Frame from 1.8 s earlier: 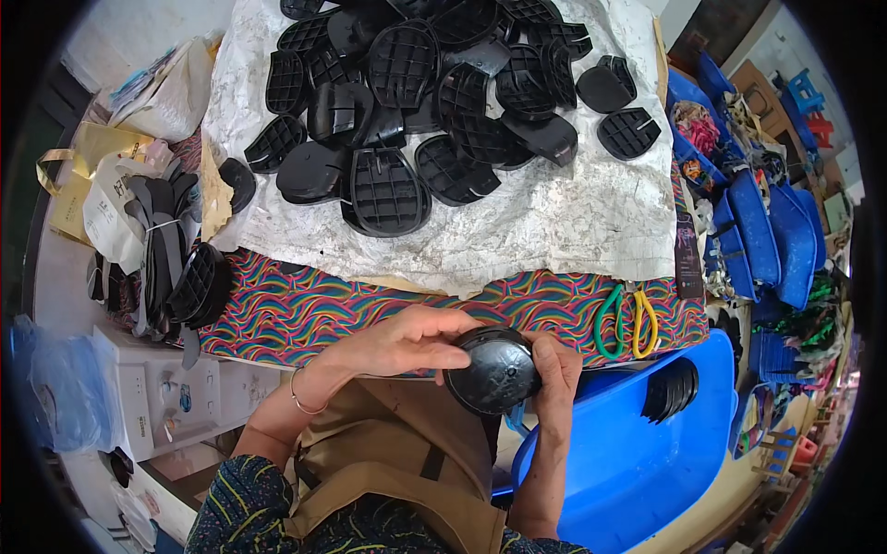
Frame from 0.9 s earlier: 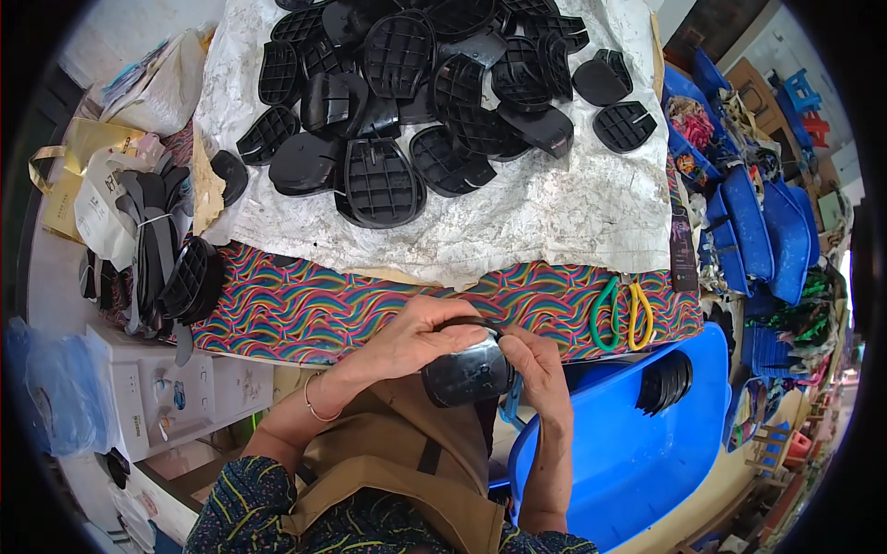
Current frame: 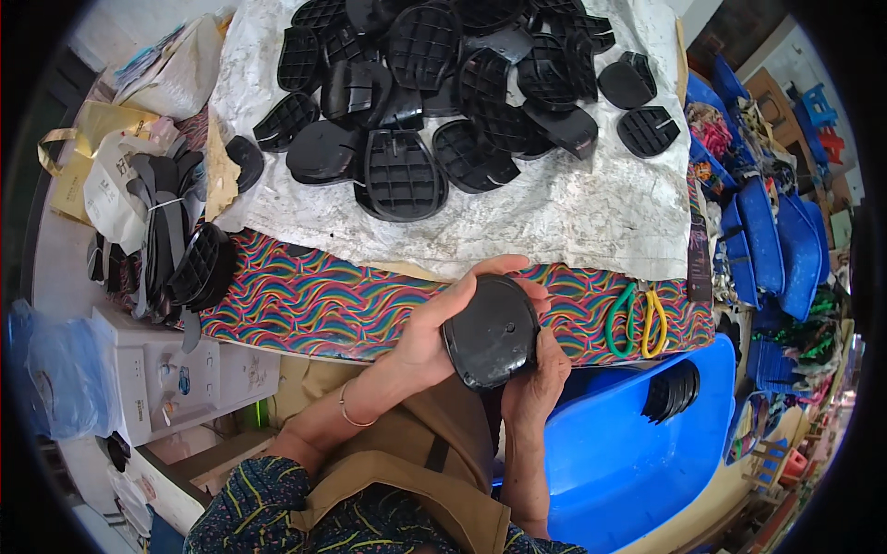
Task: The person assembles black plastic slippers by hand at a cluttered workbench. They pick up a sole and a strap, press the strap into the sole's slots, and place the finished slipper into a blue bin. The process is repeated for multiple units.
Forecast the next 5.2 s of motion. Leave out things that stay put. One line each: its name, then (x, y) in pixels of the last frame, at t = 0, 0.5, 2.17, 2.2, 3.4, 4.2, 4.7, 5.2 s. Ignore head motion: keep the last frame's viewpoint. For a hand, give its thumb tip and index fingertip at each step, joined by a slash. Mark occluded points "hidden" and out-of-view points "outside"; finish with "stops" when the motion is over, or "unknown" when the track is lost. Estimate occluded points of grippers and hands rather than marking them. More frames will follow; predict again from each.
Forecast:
black plastic heel piece with edge strip: (489, 331) (478, 307) (194, 256) (197, 256) (190, 262) stops
curved dark gray strip: hidden hidden hidden hidden hidden (139, 301) (353, 293) (440, 305)
curved dark gray strip: hidden hidden hidden hidden hidden (139, 301) (353, 293) (440, 305)
left hand: (467, 267)/(524, 264) (439, 244)/(487, 244) (238, 265)/(191, 197) (233, 272)/(187, 209) (204, 308)/(185, 280) (130, 277)/(121, 250) (336, 380)/(322, 320) (439, 317)/(443, 275)
right hand: (546, 335)/(520, 313) (470, 355)/(526, 291) (352, 434)/(368, 421) (320, 468)/(335, 441) (339, 351)/(344, 347) (342, 346)/(346, 343) (365, 252)/(337, 253) (422, 346)/(434, 337)

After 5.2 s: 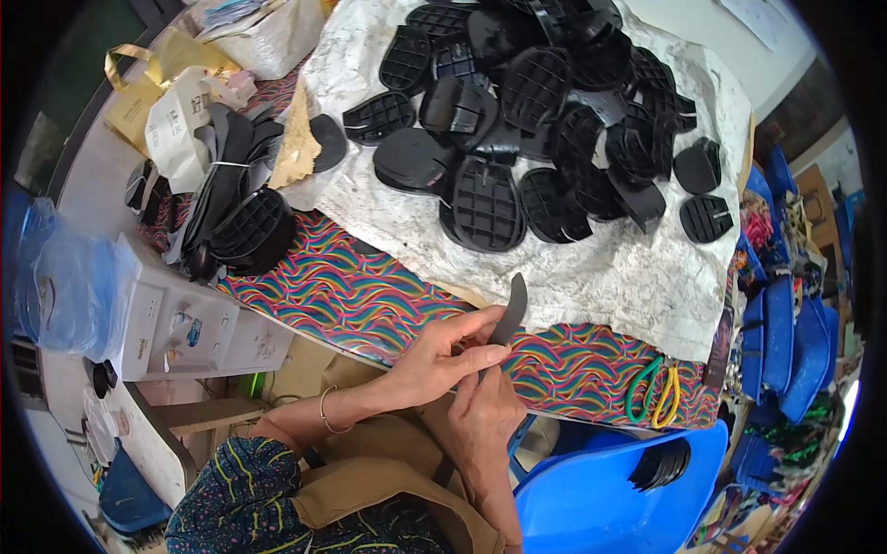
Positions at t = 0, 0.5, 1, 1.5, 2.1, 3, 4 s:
curved dark gray strip: (496, 339) (526, 372) (539, 368) (544, 371) (591, 408) (444, 306) (560, 394)
curved dark gray strip: (496, 339) (522, 373) (536, 370) (541, 372) (585, 408) (686, 411) (666, 338)
left hand: (499, 351)/(508, 312) (526, 378)/(543, 340) (537, 384)/(553, 340) (537, 385)/(556, 344) (577, 335)/(581, 346) (343, 228)/(366, 227) (554, 375)/(559, 412)
right hand: (466, 371)/(479, 366) (545, 368)/(551, 357) (554, 371)/(560, 358) (557, 373)/(562, 365) (627, 410)/(630, 414) (756, 428)/(751, 419) (650, 424)/(649, 411)

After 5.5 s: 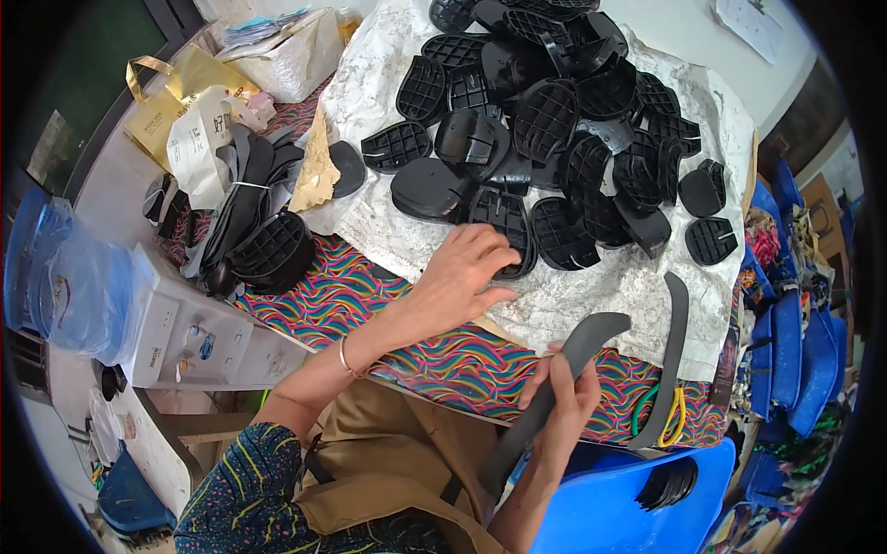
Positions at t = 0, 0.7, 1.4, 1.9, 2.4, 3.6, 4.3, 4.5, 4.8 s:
black plastic heel piece with grid ribs: (503, 230) (432, 169) (526, 371) (505, 395) (516, 411) (529, 414) stops
curved dark gray strip: (543, 397) (517, 349) (585, 393) (572, 414) (582, 418) (567, 416) stops
left hand: (508, 295)/(512, 260) (387, 153)/(403, 153) (502, 440)/(534, 413) (516, 377)/(526, 350) (527, 405)/(538, 380) (540, 396)/(555, 385) (543, 395)/(553, 390) (540, 400)/(559, 384) (542, 395)/(558, 384)
right hand: (562, 358)/(552, 350) (540, 287)/(535, 272) (558, 386)/(565, 378) (561, 411)/(550, 399) (582, 414)/(573, 410) (572, 421)/(576, 405) (568, 421)/(576, 403) (568, 422)/(574, 403) (562, 425)/(573, 396)

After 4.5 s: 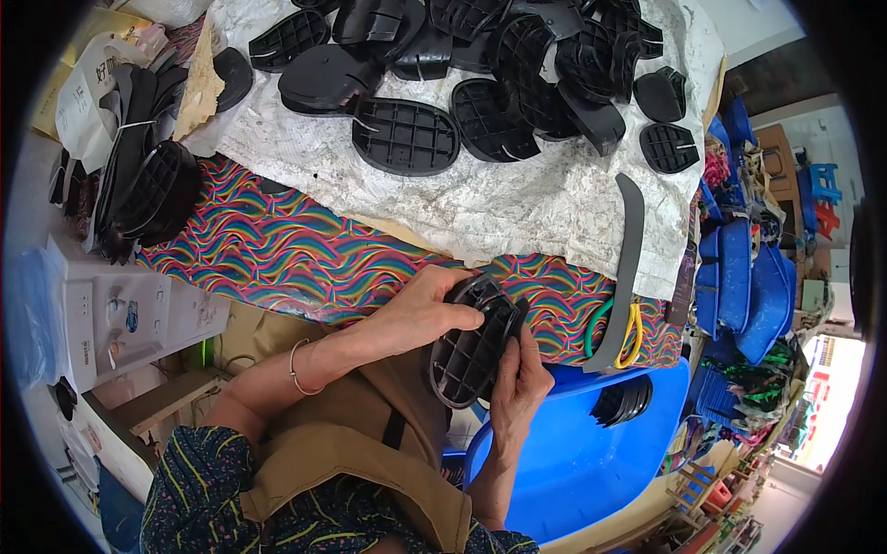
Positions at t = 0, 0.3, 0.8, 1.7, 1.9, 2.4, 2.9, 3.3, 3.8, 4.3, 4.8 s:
black plastic heel piece with grid ribs: (473, 341) (471, 338) (478, 310) (485, 315) (486, 329) (470, 368) (411, 365) (435, 370) (427, 407) (428, 393) (446, 370)
curved dark gray strip: (510, 337) (509, 338) (514, 337) (515, 328) (537, 329) (479, 323) (473, 357) (468, 372) (477, 393) (458, 368) (479, 321)
left hand: (477, 322)/(498, 300) (479, 317)/(497, 301) (485, 281)/(496, 266) (484, 285)/(482, 262) (482, 367)/(469, 283) (364, 345)/(388, 285) (431, 375)/(484, 318) (404, 370)/(490, 321) (437, 406)/(476, 368) (438, 383)/(461, 348) (459, 348)/(472, 300)
right hand: (513, 344)/(518, 321) (507, 348)/(516, 314) (500, 364)/(496, 340) (510, 361)/(499, 343) (533, 351)/(523, 330) (533, 368)/(534, 342) (485, 392)/(489, 336) (505, 393)/(501, 389) (540, 404)/(549, 389) (500, 404)/(510, 392) (483, 376)/(487, 368)

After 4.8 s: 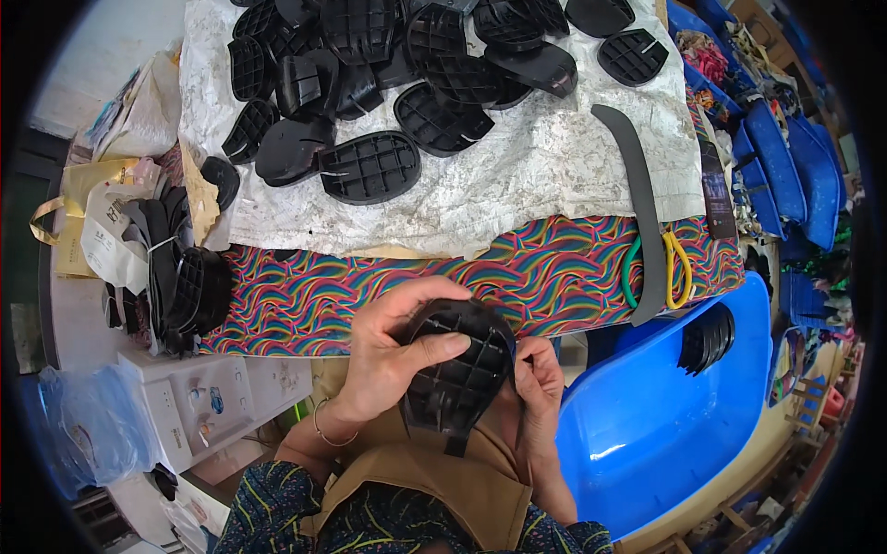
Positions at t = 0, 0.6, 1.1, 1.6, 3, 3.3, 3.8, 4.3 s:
black plastic heel piece with grid ribs: (456, 366) (495, 328) (490, 328) (515, 319) (519, 330) (501, 328) (496, 319) (498, 326)
curved dark gray strip: (485, 309) (507, 265) (509, 261) (506, 261) (514, 296) (491, 291) (493, 272) (503, 272)
left hand: (463, 341)/(461, 291) (498, 305)/(505, 256) (496, 304)/(503, 256) (506, 296)/(513, 253) (499, 314)/(489, 277) (483, 307)/(462, 271) (488, 299)/(464, 258) (496, 299)/(475, 256)
right hand: (514, 362)/(519, 353) (528, 349)/(535, 305) (568, 331)/(567, 301) (531, 353)/(527, 340) (546, 376)/(530, 330) (554, 360)/(528, 323) (549, 340)/(545, 304) (541, 329)/(540, 304)

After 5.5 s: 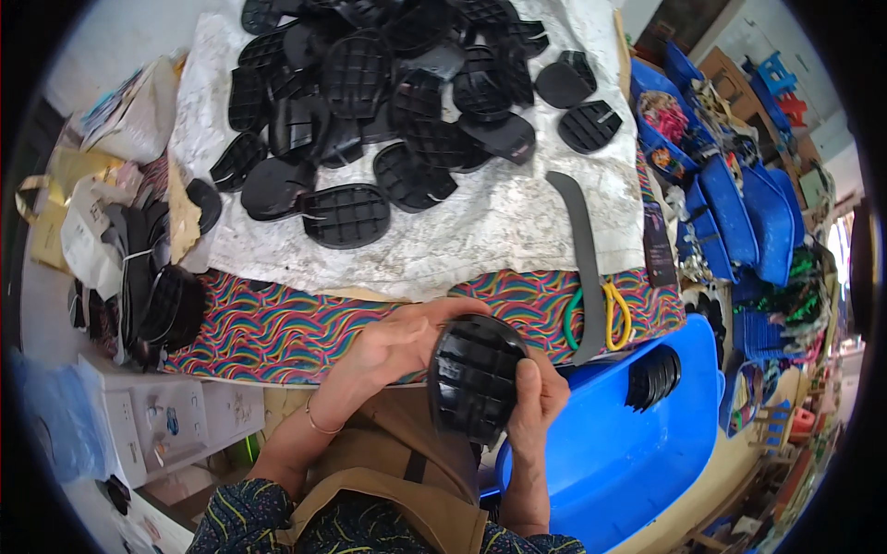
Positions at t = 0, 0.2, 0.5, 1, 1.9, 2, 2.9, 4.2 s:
black plastic heel piece with grid ribs: (475, 377) (486, 376) (501, 358) (548, 366) (533, 358) (531, 358) (517, 373) (468, 377)
curved dark gray strip: (474, 320) (484, 315) (506, 300) (544, 358) (541, 304) (540, 304) (526, 322) (477, 334)
left hand: (423, 321)/(489, 304) (435, 311)/(487, 304) (445, 313)/(486, 309) (496, 381)/(513, 342) (490, 359)/(494, 318) (490, 363)/(494, 324) (493, 344)/(485, 336) (468, 362)/(482, 302)
right hand: (525, 358)/(507, 358) (541, 352)/(512, 349) (556, 359)/(537, 336) (571, 344)/(544, 327) (587, 357)/(563, 336) (586, 358)/(564, 335) (565, 364)/(540, 352) (541, 363)/(531, 337)

